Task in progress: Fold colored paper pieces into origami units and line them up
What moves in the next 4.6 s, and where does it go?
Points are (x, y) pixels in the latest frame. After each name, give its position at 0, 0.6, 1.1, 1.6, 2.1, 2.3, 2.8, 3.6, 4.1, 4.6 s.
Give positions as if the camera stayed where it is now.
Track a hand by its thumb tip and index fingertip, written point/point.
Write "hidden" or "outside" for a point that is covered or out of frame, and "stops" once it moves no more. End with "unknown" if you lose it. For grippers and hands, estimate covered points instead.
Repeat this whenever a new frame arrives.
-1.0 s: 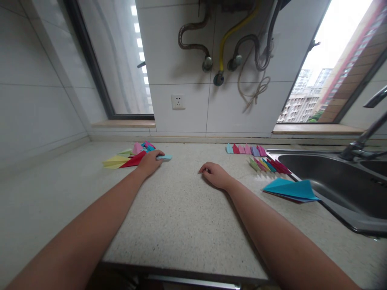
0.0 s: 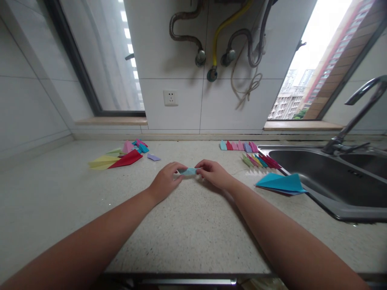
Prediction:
right hand: (197, 171)/(196, 170) (196, 176)/(194, 174) (190, 177)/(189, 175) (190, 175)/(189, 176) (191, 173)/(186, 171) (190, 173)/(187, 172) (191, 172)/(189, 172) (192, 174)/(191, 175) (191, 173)/(190, 174) (194, 172)/(191, 169)

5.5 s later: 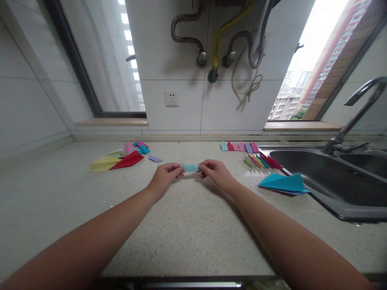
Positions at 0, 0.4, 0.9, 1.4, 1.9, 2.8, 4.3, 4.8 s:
light blue folded paper piece: (190, 168) (189, 172) (192, 170) (190, 173) (188, 175) (186, 169) (228, 151) (244, 160)
left hand: (184, 168)/(185, 169) (185, 171)/(187, 168) (189, 175)/(190, 170) (190, 175)/(190, 173) (190, 177)/(188, 176) (182, 172)/(184, 171) (192, 183)/(194, 184) (192, 184)/(194, 186)
right hand: (199, 167)/(198, 168) (195, 173)/(193, 172) (196, 171)/(195, 173) (194, 174)/(194, 176) (192, 177)/(193, 179) (199, 173)/(198, 173) (238, 159)/(238, 161) (251, 165)/(255, 167)

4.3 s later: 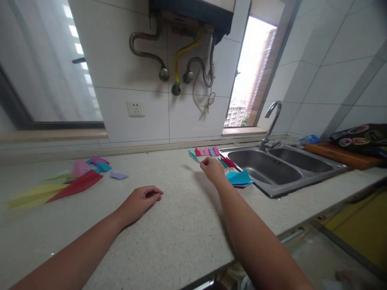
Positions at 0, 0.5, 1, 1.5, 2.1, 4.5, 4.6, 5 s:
light blue folded paper piece: (194, 157) (209, 163) stops
bright teal folded paper piece: (103, 167) (103, 167) (103, 167) (103, 167) (103, 167) (106, 165) (106, 164) (126, 156)
left hand: (161, 195)/(163, 195) (162, 195)/(164, 197) (161, 196)/(164, 196) (161, 196)/(164, 197) (161, 196)/(164, 196) (100, 166)/(107, 163) (101, 164)/(107, 161) (119, 156)/(125, 151)
right hand: (202, 163)/(203, 165) (214, 167)/(217, 167) (215, 167)/(219, 167) (214, 166)/(218, 167) (185, 172)/(184, 171) (162, 187)/(162, 191) stops

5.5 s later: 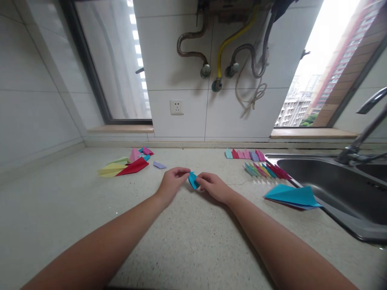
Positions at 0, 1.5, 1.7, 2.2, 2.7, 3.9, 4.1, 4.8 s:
left hand: (190, 175)/(190, 171) (194, 183)/(194, 180) (194, 182)/(193, 181) (194, 182)/(193, 181) (193, 181)/(192, 180) (195, 183)/(195, 177) (195, 185)/(196, 177) (197, 188)/(197, 178)
right hand: (196, 180)/(195, 184) (197, 182)/(195, 181) (197, 182)/(195, 182) (198, 181)/(196, 184) (197, 183)/(196, 179) (198, 177)/(201, 174) (198, 177)/(204, 175) (197, 178)/(200, 180)

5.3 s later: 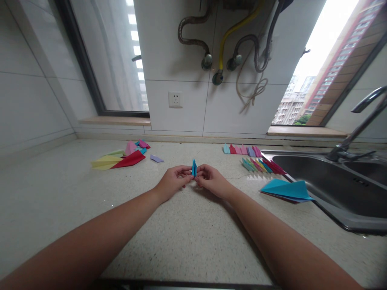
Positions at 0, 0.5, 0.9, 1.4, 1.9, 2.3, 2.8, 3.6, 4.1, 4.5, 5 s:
bright teal folded paper piece: (194, 169) (195, 168) (191, 169) (193, 173) (196, 175) (196, 177) (197, 180) (196, 178) (194, 177) (196, 179) (195, 182)
left hand: (194, 177)/(194, 169) (195, 178)/(194, 170) (193, 173)/(192, 171) (191, 172)/(189, 171) (192, 173)/(191, 176) (192, 176)/(191, 178) (195, 182)/(195, 182) (196, 182)/(194, 180) (194, 178)/(193, 178) (194, 179)/(193, 178) (196, 183)/(194, 181)
right hand: (194, 179)/(195, 174) (196, 175)/(196, 173) (194, 179)/(195, 174) (195, 176)/(196, 174) (197, 175)/(197, 177) (197, 178)/(197, 179) (198, 180)/(198, 182) (197, 180)/(198, 181) (197, 178)/(198, 177) (197, 178)/(198, 179) (197, 182)/(197, 182)

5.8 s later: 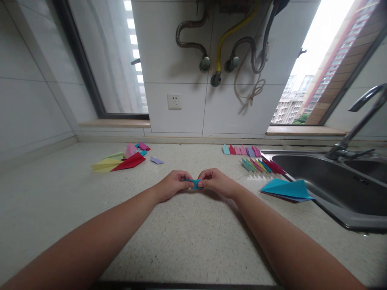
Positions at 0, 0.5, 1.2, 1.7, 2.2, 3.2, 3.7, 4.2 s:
bright teal folded paper piece: (195, 184) (195, 174) (194, 175) (192, 168) (192, 168) (229, 145) (244, 150) (246, 152)
left hand: (195, 185)/(193, 184) (190, 174)/(190, 172) (187, 170)/(188, 169) (192, 174)/(192, 173) (191, 171)/(190, 171) (230, 146)/(226, 147) (245, 153)/(243, 153) (246, 155)/(243, 157)
right hand: (198, 185)/(199, 185) (200, 175)/(200, 174) (196, 182)/(197, 175) (195, 176)/(198, 172) (210, 169)/(209, 166) (240, 171)/(244, 179) (245, 164)/(246, 174) (244, 165)/(247, 174)

